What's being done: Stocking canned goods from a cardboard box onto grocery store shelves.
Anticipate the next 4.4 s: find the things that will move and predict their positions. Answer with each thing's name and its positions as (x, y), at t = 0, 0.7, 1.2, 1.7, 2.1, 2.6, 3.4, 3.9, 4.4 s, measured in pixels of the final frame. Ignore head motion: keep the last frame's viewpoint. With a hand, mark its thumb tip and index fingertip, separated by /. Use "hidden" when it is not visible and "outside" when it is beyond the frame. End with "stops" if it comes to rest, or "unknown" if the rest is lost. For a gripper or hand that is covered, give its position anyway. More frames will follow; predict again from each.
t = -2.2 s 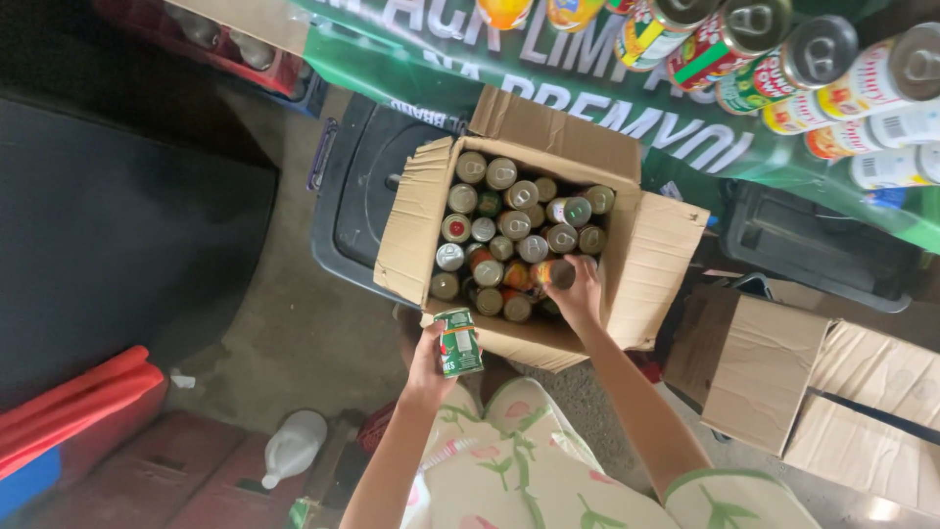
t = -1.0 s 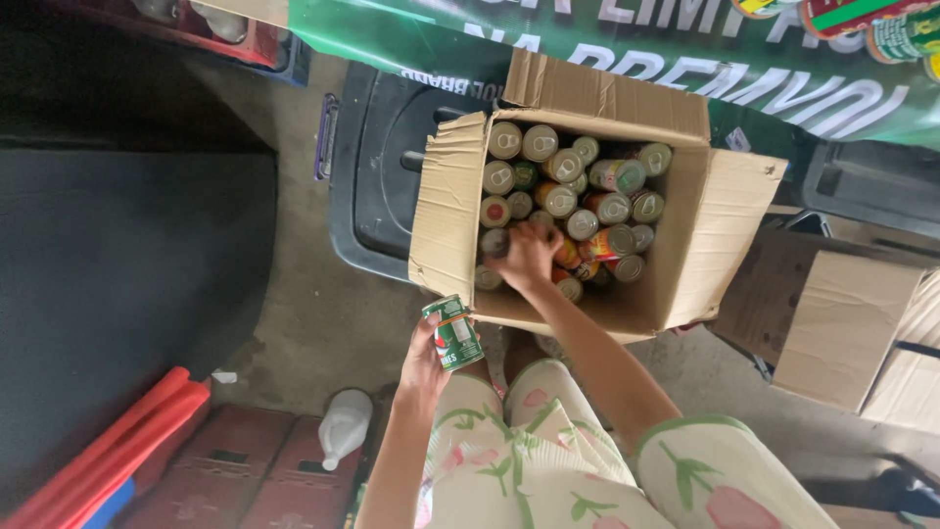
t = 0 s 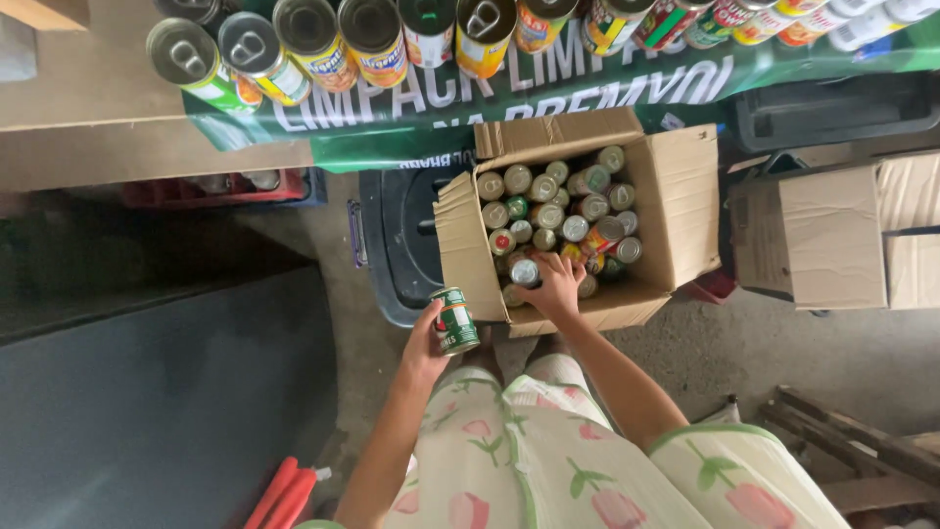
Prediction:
green Lucky 7 sardine can: (454, 320) (488, 304) (716, 309) (913, 341) outside outside outside outside (835, 385)
silver-topped can with green and yellow label: (524, 272) (537, 286) stops
left hand: (438, 304)/(452, 300) (478, 278)/(499, 280) (733, 354)/(709, 252) (923, 375)/outside outside outside outside outside (913, 445)/(828, 326)
right hand: (517, 290)/(533, 258) (556, 303)/(555, 292) (757, 371)/(750, 296) (915, 373)/(918, 314) outside outside outside outside (843, 428)/(835, 359)

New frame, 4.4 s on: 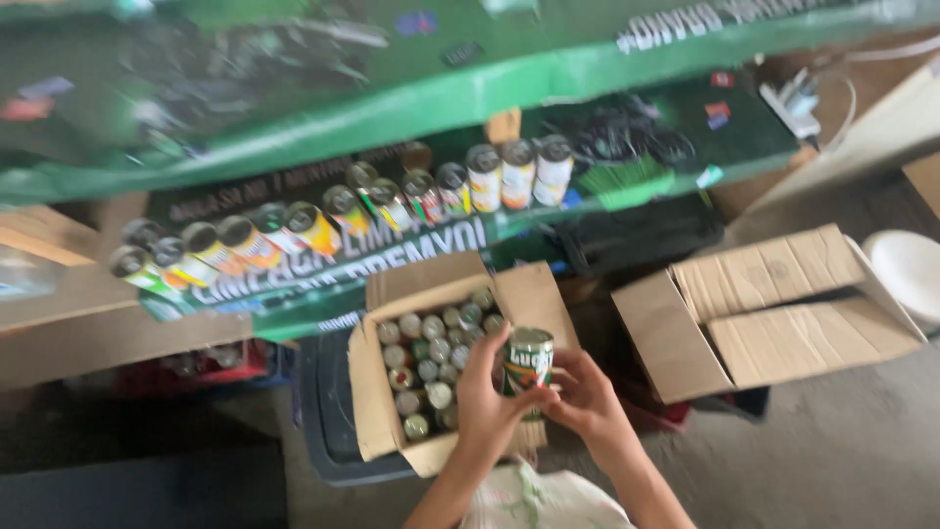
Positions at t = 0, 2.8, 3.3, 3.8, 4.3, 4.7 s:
green Lucky 7 sardine can: (526, 367) outside outside hidden hidden hidden
right hand: (542, 400)/(545, 358) outside outside (268, 222)/(242, 186) (556, 376)/(566, 361) (497, 363)/(492, 341)

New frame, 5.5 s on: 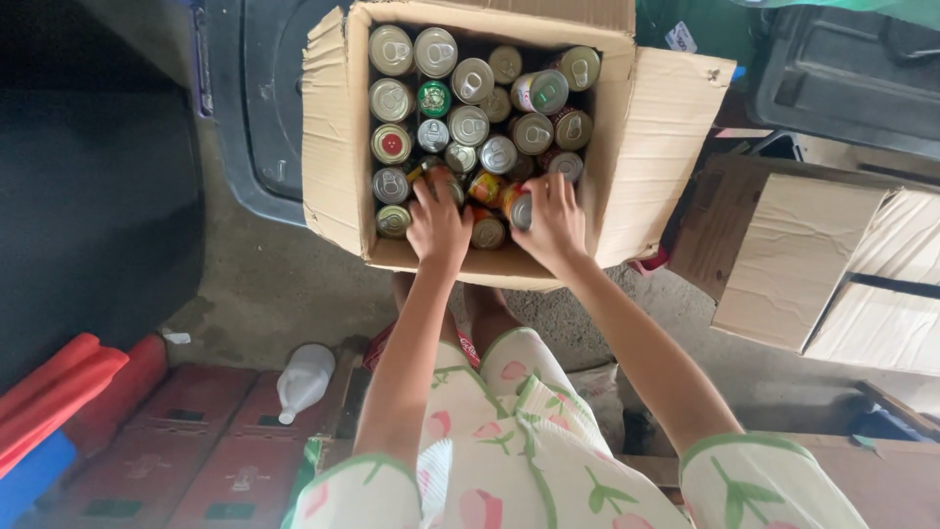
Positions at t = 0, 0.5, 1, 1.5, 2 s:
green Lucky 7 sardine can: hidden (440, 223) (422, 204) (425, 200) (436, 198)
silver-topped can with green and yellow label: (445, 185) (425, 132) (423, 117) stops
red-orange can with silver lid: (519, 206) (524, 237) (447, 165) (447, 154) (447, 154)
left hand: (466, 211)/(434, 179) (412, 141)/(423, 123) (472, 225)/(431, 200) (460, 223)/(437, 204) (426, 203)/(434, 176)
right hand: (520, 229)/(533, 188) (531, 257)/(536, 224) (454, 189)/(448, 151) (503, 202)/(508, 171) (505, 217)/(512, 177)

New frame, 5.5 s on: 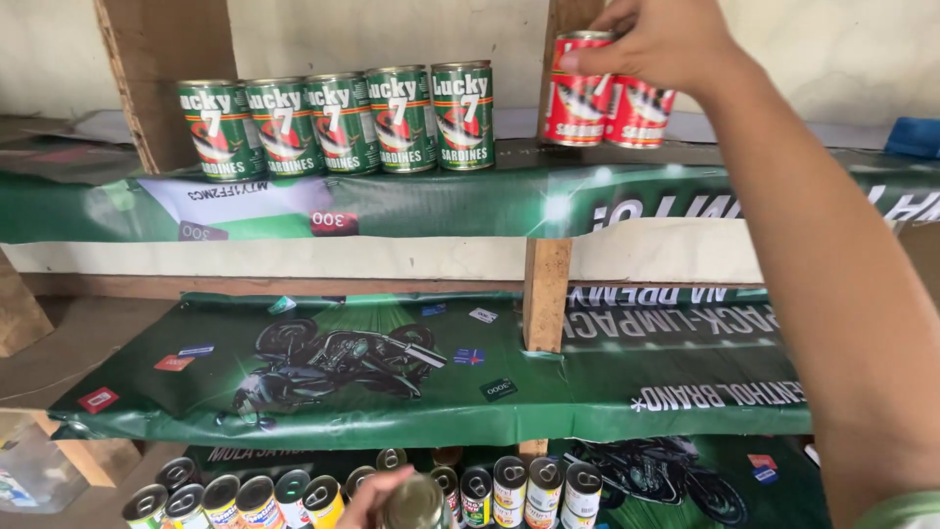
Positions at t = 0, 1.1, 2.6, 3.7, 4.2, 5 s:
green Lucky 7 sardine can: (416, 504) (596, 108) (545, 112) (553, 131) stops
red Lucky 7 sardine can: (577, 90) (669, 90) (669, 90) (630, 110) (612, 110) (631, 130)
red Lucky 7 sardine can: (640, 103) (720, 102) (720, 102) (690, 98) (664, 111) (679, 130)
left hand: (423, 525)/(408, 459) (585, 97)/(557, 43) (472, 159)/(501, 104) (500, 141)/(513, 103) (606, 146)/(602, 75) (398, 137)/(331, 100)
right hand: (569, 76)/(603, 33) (582, 157)/(595, 48) (529, 149)/(561, 50) (625, 129)/(718, 62) (642, 137)/(685, 71) (685, 156)/(709, 126)

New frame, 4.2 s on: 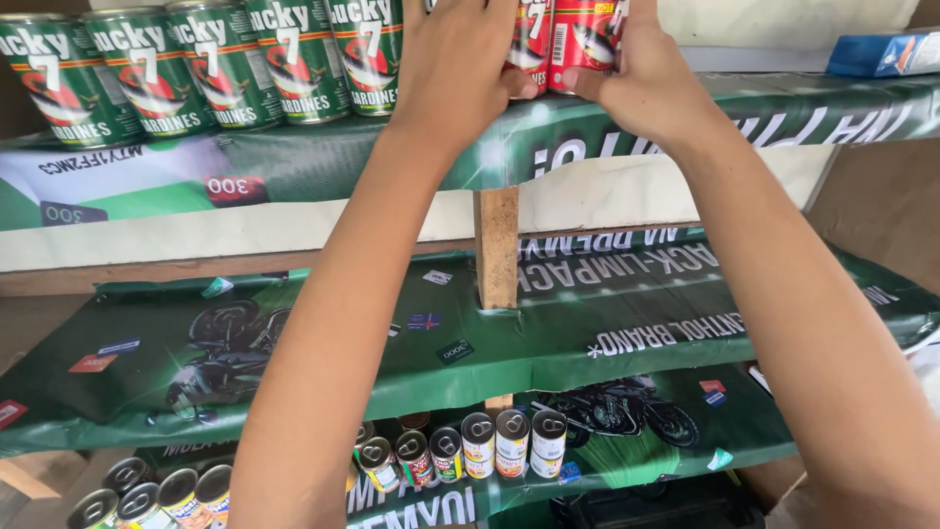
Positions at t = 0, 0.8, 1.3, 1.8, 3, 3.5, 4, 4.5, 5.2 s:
red Lucky 7 sardine can: (529, 44) (550, 67) hidden hidden hidden hidden hidden hidden hidden
red Lucky 7 sardine can: (586, 44) (600, 64) hidden hidden hidden hidden hidden hidden hidden
left hand: (527, 87)/(513, 2) (279, 85)/(185, 42) outside/(271, 514) outside outside outside outside outside outside
right hand: (565, 76)/outside (607, 94)/(631, 58) outside outside outside outside outside outside outside

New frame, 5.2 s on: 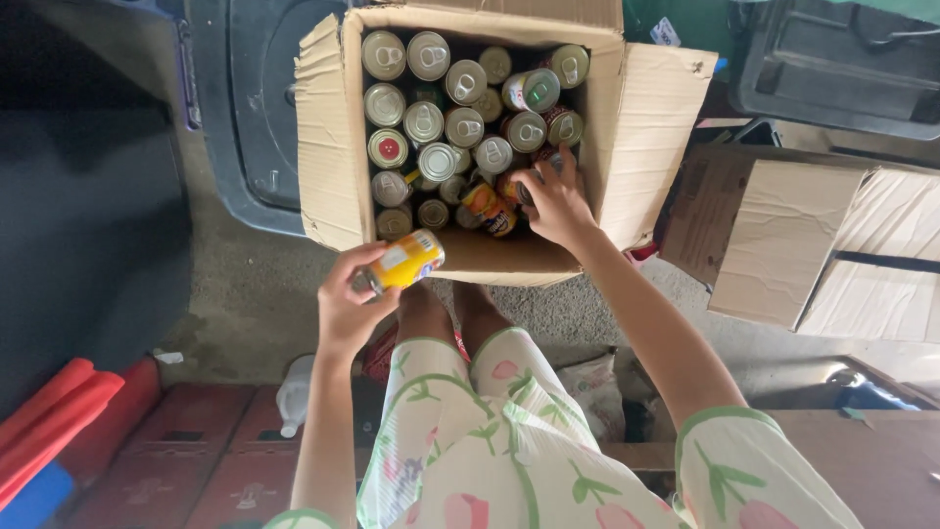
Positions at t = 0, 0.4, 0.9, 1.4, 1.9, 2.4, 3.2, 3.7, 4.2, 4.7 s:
yellow can: (402, 262) (375, 295) (348, 293) outside outside outside stops
yellow-orange Argentina can: (489, 209) (468, 204) (447, 211) outside outside outside stops
red-orange can with dull gold lid: hidden hidden hidden (491, 203) (491, 203) (503, 185) outside outside outside outside
green and yellow can with gold lid: (394, 223) (394, 223) (394, 223) (394, 223) (394, 223) (390, 211) outside outside hidden hidden
left hand: (399, 290)/(386, 255) (356, 317)/(348, 280) (313, 310)/(323, 260) outside outside (414, 213)/(410, 197) (324, 6)/outside outside (415, 117)/(412, 77) (433, 190)/(444, 146)
right hand: (531, 207)/(513, 178) (486, 206)/(488, 187) (460, 234)/(457, 188) outside outside (498, 216)/(505, 177) outside outside (513, 127)/(507, 71) (532, 167)/(511, 124)

